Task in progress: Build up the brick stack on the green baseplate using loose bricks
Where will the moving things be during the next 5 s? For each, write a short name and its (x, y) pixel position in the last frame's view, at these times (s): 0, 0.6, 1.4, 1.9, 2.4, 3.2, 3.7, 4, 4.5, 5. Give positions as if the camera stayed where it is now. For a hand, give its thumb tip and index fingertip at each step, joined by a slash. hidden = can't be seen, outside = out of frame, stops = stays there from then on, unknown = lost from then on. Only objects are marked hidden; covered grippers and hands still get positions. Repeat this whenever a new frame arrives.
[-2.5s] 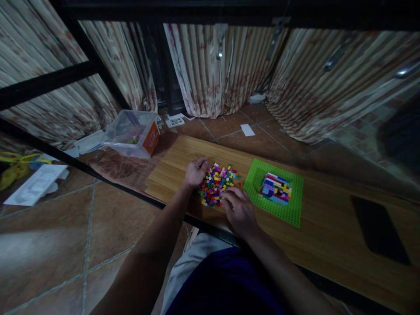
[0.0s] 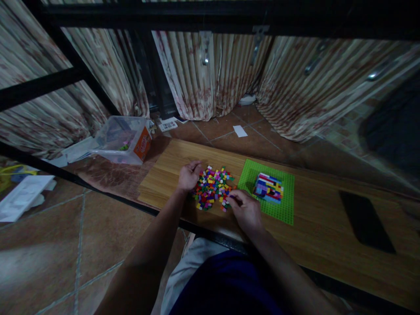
small purple brick: (229, 197) (261, 204) (268, 189) (277, 190) hidden hidden hidden hidden hidden hidden
right hand: (228, 197)/(226, 196) (264, 204)/(261, 202) (270, 192)/(264, 190) (280, 193)/(277, 190) (270, 187)/(284, 181) (279, 180)/(286, 173) (252, 190)/(255, 178) (250, 191)/(254, 181) (241, 203)/(237, 201) (221, 199)/(217, 198)

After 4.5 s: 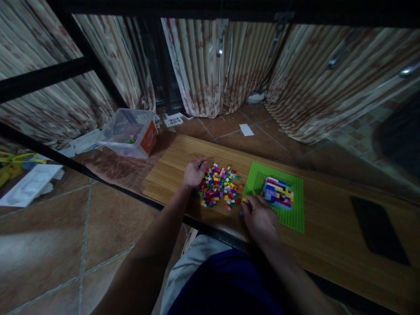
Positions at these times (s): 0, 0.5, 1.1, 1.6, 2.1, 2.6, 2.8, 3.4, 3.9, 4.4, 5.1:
small violet brick: hidden hidden hidden hidden (218, 200) (226, 195) (232, 195) (231, 197) (223, 191) (217, 192) (219, 191)
right hand: (247, 202)/(243, 200) (226, 197)/(223, 196) (220, 200)/(216, 196) (217, 199)/(213, 193) (220, 201)/(218, 203) (227, 197)/(224, 194) (233, 197)/(230, 195) (232, 197)/(230, 198) (224, 194)/(221, 191) (221, 192)/(215, 192) (222, 193)/(217, 192)

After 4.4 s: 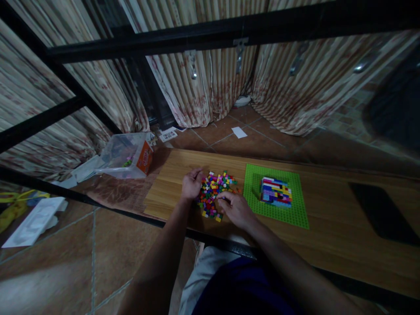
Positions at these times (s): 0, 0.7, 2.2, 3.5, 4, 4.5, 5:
small violet brick: (217, 200) (218, 200) (214, 199) (283, 201) (274, 197) (276, 199) (277, 199)
right hand: (220, 200)/(214, 201) (221, 201)/(216, 200) (216, 200)/(210, 199) (286, 205)/(282, 202) (276, 200)/(274, 198) (276, 202)/(275, 200) (278, 205)/(274, 202)

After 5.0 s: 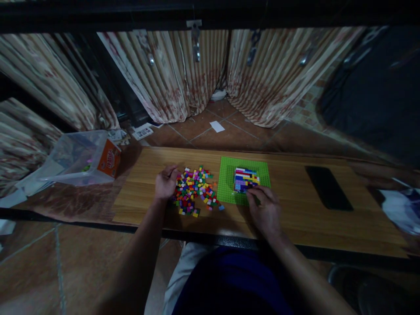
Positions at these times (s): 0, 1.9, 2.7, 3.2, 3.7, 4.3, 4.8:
small dark brick: hidden hidden hidden hidden (208, 202) (247, 185) (246, 183)
right hand: (249, 194)/(246, 192) (251, 188)/(252, 189) (195, 206)/(191, 207) (191, 207)/(190, 208) (209, 202)/(206, 204) (248, 188)/(245, 186) (246, 188)/(244, 186)

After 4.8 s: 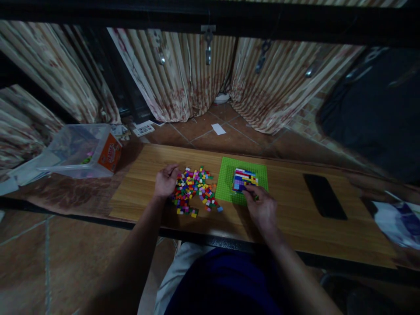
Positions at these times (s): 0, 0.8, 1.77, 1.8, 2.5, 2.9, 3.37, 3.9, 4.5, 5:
light blue brick: (220, 209) (220, 209) (220, 209) (220, 209) (222, 211) (223, 213) (249, 192) (248, 186) hidden hidden
right hand: (245, 191)/(244, 189) (248, 187)/(247, 187) (249, 189)/(247, 187) (249, 190)/(247, 188) (221, 212)/(217, 212) (223, 215)/(221, 215) (251, 197)/(247, 196) (250, 192)/(245, 190) (251, 193)/(246, 190) (255, 194)/(252, 189)

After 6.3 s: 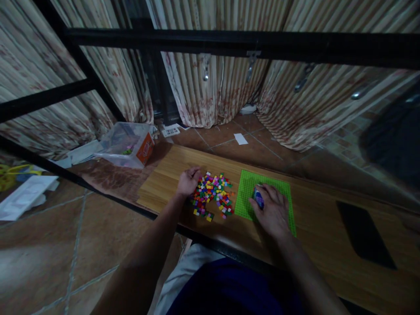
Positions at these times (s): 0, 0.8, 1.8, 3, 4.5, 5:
small pink brick: hidden hidden (258, 221) (280, 209) (282, 210) (286, 208)
right hand: (251, 200)/(255, 187) (209, 202)/(206, 198) (260, 224)/(257, 221) (282, 212)/(278, 209) (286, 214)/(280, 210) (289, 217)/(281, 208)

